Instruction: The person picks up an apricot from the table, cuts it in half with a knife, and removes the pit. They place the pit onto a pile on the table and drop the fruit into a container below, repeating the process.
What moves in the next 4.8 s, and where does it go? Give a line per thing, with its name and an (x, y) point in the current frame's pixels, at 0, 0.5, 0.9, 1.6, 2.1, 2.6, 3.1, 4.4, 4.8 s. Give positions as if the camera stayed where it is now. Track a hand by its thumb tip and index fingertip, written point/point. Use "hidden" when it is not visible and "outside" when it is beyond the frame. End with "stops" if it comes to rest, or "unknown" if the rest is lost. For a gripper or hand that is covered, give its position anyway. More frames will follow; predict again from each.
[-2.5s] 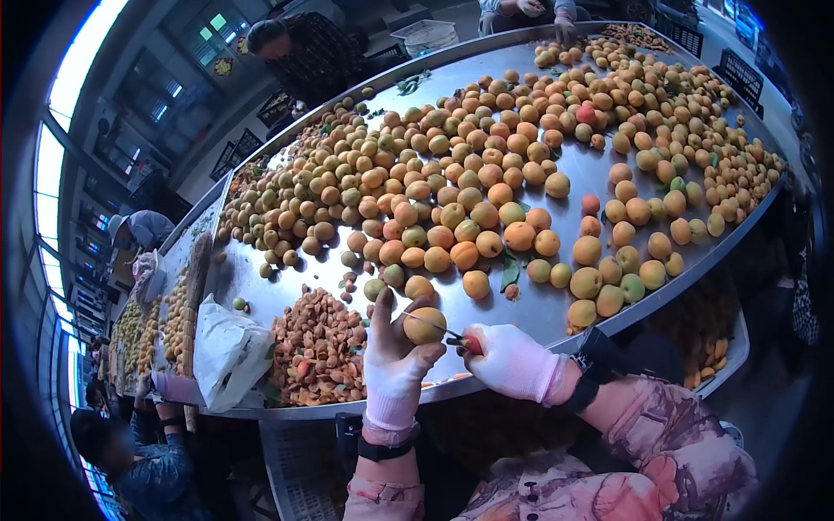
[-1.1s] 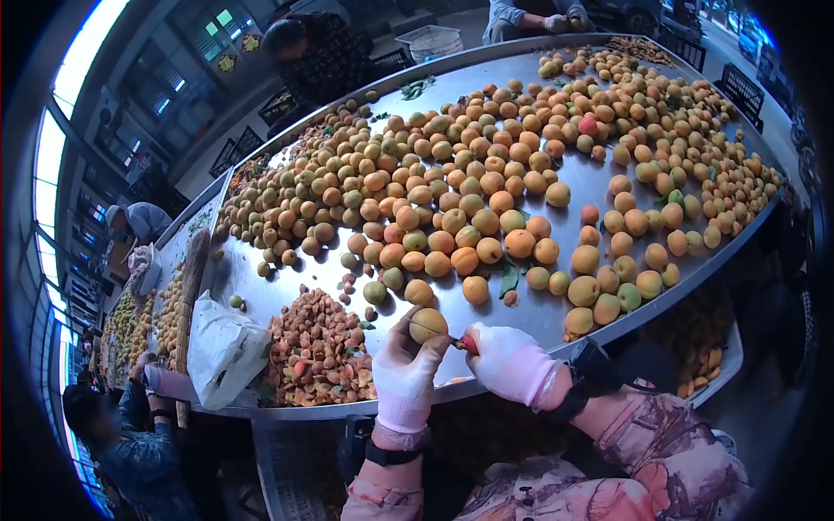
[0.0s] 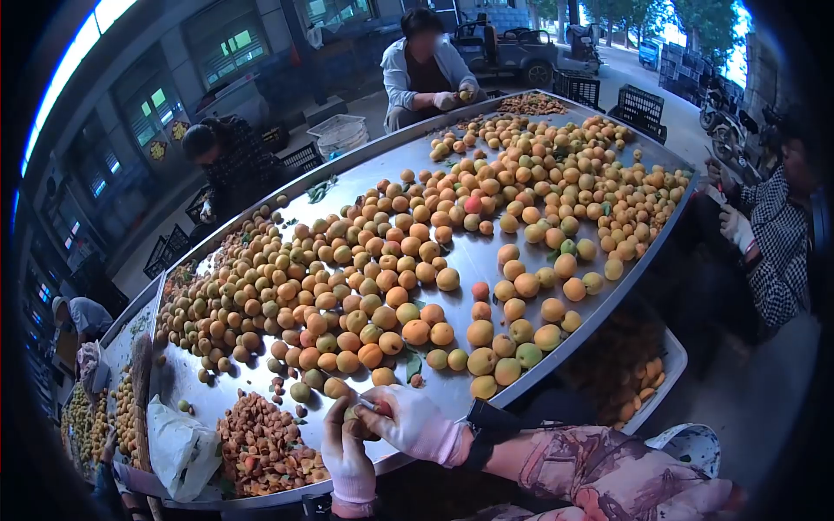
red-handled curved knife: (364, 402) (357, 445) (353, 440) (399, 355) (393, 367) (347, 381) (342, 360) (331, 417) (385, 365)
yellow apricot: (358, 419) (362, 436) (322, 431) (374, 440) (374, 446) (372, 444) hidden hidden (367, 426)
left hand: (345, 419)/(345, 402) (378, 435)/(362, 413) (323, 427)/(325, 414) (326, 417)/(378, 426) (326, 419)/(378, 426) (329, 418)/(360, 406) (355, 404)/(360, 392) (339, 424)/(350, 413) (320, 396)/(360, 407)
right hand: (361, 415)/(370, 406) (363, 443)/(369, 431) (357, 452)/(371, 449) (368, 363)/(370, 391) (354, 392)/(364, 410) (326, 413)/(319, 399) (329, 375)/(326, 384) (325, 421)/(346, 426) (348, 378)/(346, 383)

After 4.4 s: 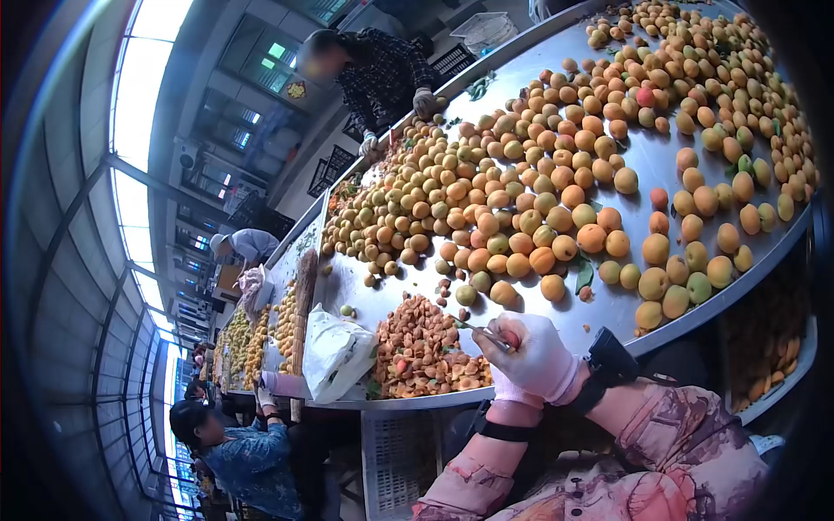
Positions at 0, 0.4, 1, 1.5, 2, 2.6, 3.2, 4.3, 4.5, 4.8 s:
red-handled curved knife: (486, 332) (553, 279) (535, 291) (505, 354) (543, 271) (509, 337) (549, 301) (489, 316) (504, 302) (519, 267)
yellow apricot: hidden (523, 342) (528, 348) (532, 350) (536, 352) hidden hidden (464, 350) (465, 359) hidden
left hand: (497, 334)/(510, 323) (480, 306)/(520, 320) (491, 320)/(531, 322) (489, 329)/(518, 316) (497, 312)/(535, 315) (501, 316)/(534, 306) (489, 309)/(528, 314) (417, 328)/(462, 330) (422, 326)/(465, 342) (510, 383)/(531, 386)
right hand: (479, 337)/(499, 344) (510, 291)/(508, 296) (498, 304)/(489, 303) (482, 342)/(477, 335) (510, 298)/(500, 300) (484, 337)/(482, 327) (509, 317)/(496, 317) (479, 344)/(476, 342) (492, 332)/(488, 334) (525, 287)/(531, 278)

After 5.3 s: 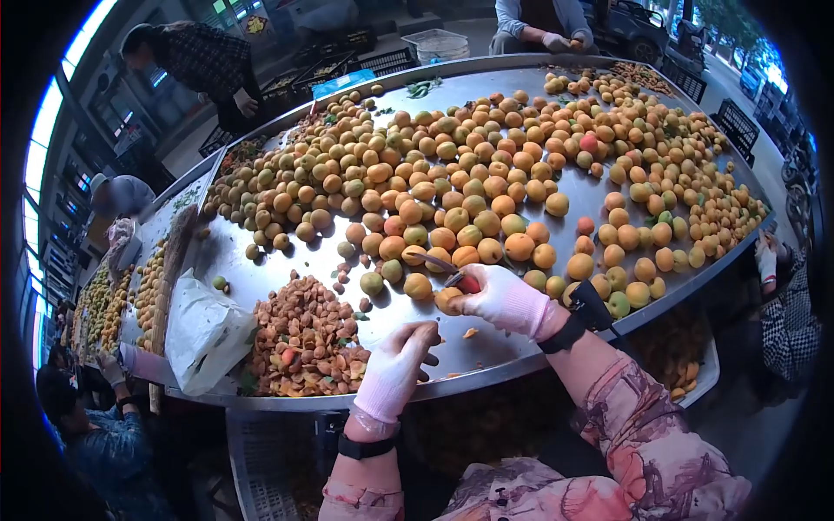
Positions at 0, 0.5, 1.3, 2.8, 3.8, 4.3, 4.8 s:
red-handled curved knife: (453, 272) (517, 274) (469, 357) (428, 298) (460, 297) (450, 306) (453, 311)
orange apricot: (450, 301) (419, 317) (399, 325) (408, 303) (443, 311) (434, 321) (417, 306)
green leaf: (512, 281) (510, 283) (466, 306) hidden hidden hidden hidden
left hand: (427, 327)/(437, 331) (407, 312)/(416, 307) (385, 318)/(397, 311) (415, 317)/(398, 282) (450, 327)/(432, 286) (448, 336)/(426, 296) (420, 320)/(404, 284)
right hand: (454, 305)/(454, 290) (533, 288)/(535, 281) (491, 362)/(489, 352) (454, 310)/(438, 314) (476, 308)/(464, 323) (465, 314)/(452, 346) (471, 313)/(454, 354)

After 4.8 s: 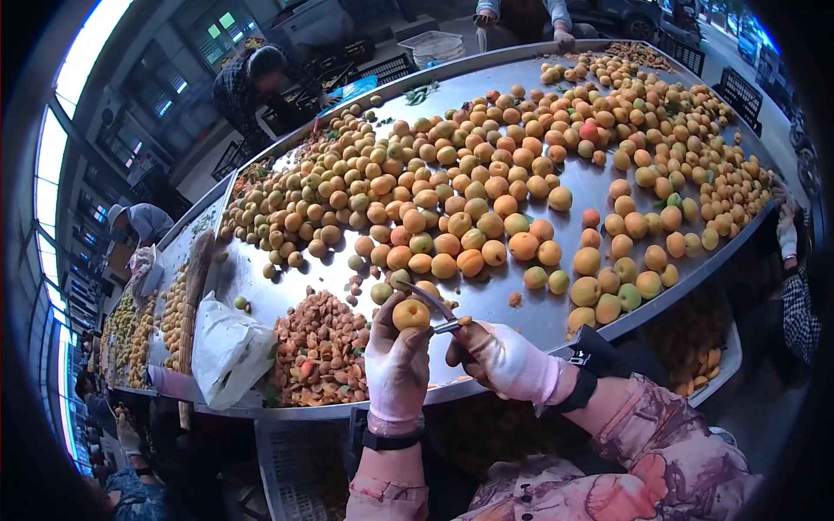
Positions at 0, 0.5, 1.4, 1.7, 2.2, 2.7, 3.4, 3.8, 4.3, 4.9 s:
red-handled curved knife: (446, 319) (442, 327) (443, 336) (442, 339) (437, 339) (439, 337) (437, 337) (449, 343) (448, 317) (460, 292)
orange apricot: (410, 317) (420, 317) (418, 326) (419, 325) (411, 325) (410, 323) (410, 322) (360, 320) (440, 334) (415, 343)
left hand: (414, 330)/(400, 296) (425, 329)/(411, 299) (437, 337)/(379, 288) (424, 332)/(413, 307) (416, 327)/(380, 296) (422, 328)/(385, 296) (421, 330)/(366, 300) (358, 322)/(343, 306) (438, 328)/(450, 325) (390, 322)/(427, 330)
right hand: (461, 321)/(452, 361) (454, 342)/(451, 355) (450, 344)/(460, 350) (449, 347)/(460, 349) (446, 345)/(459, 348) (446, 342)/(460, 347) (444, 342)/(459, 348) (458, 348)/(474, 353) (439, 344)/(464, 330) (451, 317)/(455, 337)

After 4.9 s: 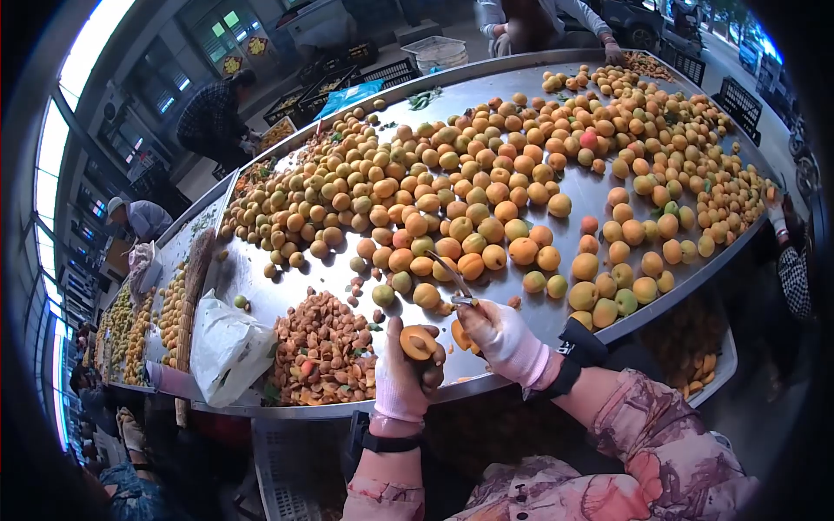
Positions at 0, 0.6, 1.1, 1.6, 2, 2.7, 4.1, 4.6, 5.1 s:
red-handled curved knife: (463, 293) (438, 319) (428, 338) (531, 248) (519, 258) (529, 264) (484, 265) (453, 310) (440, 324)
orange apricot: (417, 343) (442, 339) (458, 342) (474, 344) (475, 349) (470, 342) hidden hidden hidden
yellow-orange apricot: (426, 296) (426, 296) (426, 296) (426, 296) (426, 296) (426, 296) (441, 293) (420, 327) (428, 332)
left hand: (393, 322)/(429, 330) (408, 315)/(443, 328) (409, 313)/(435, 326) (469, 329)/(479, 322) (481, 360)/(472, 332) (479, 338)/(475, 325) (445, 292)/(438, 271) (435, 328)/(422, 305) (394, 311)/(430, 311)
right hand: (454, 317)/(457, 337) (437, 355)/(448, 322) (444, 356)/(442, 324) (503, 247)/(510, 282) (492, 256)/(500, 289) (510, 252)/(512, 278) (490, 286)/(488, 287) (464, 333)/(467, 322) (455, 343)/(461, 334)

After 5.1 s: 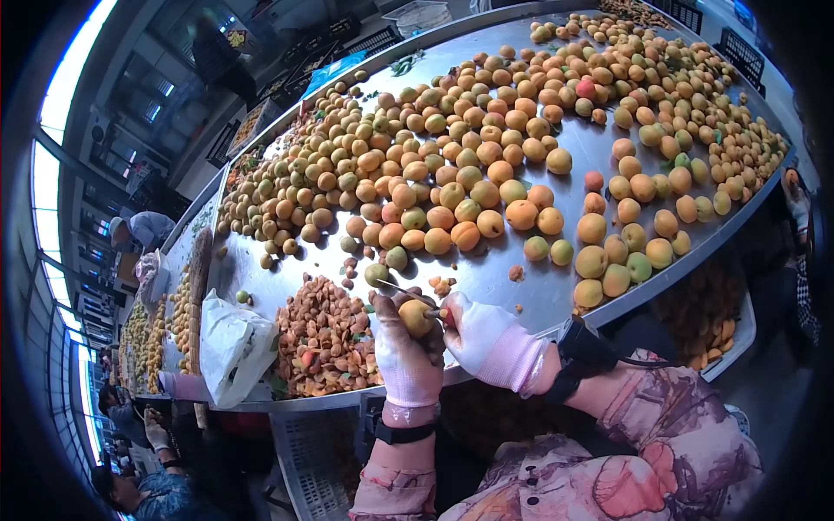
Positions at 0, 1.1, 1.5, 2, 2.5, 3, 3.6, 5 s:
red-handled curved knife: (429, 307) (426, 312) (430, 314) (434, 314) (436, 313) (443, 315) (439, 318) (455, 260)
yellow-orange apricot: (416, 318) (404, 305) (407, 305) (410, 306) (408, 305) (413, 306) (407, 306) (446, 309)
left hand: (373, 300)/(416, 295) (384, 310)/(400, 289) (390, 313)/(404, 290) (412, 314)/(397, 278) (420, 313)/(377, 277) (403, 314)/(417, 297) (419, 316)/(399, 284) (418, 298)/(435, 290)
right hand: (446, 328)/(452, 316) (438, 339)/(446, 330) (444, 337)/(450, 327) (450, 336)/(453, 322) (455, 332)/(459, 320) (459, 334)/(461, 318) (460, 332)/(459, 317) (440, 285)/(451, 287)

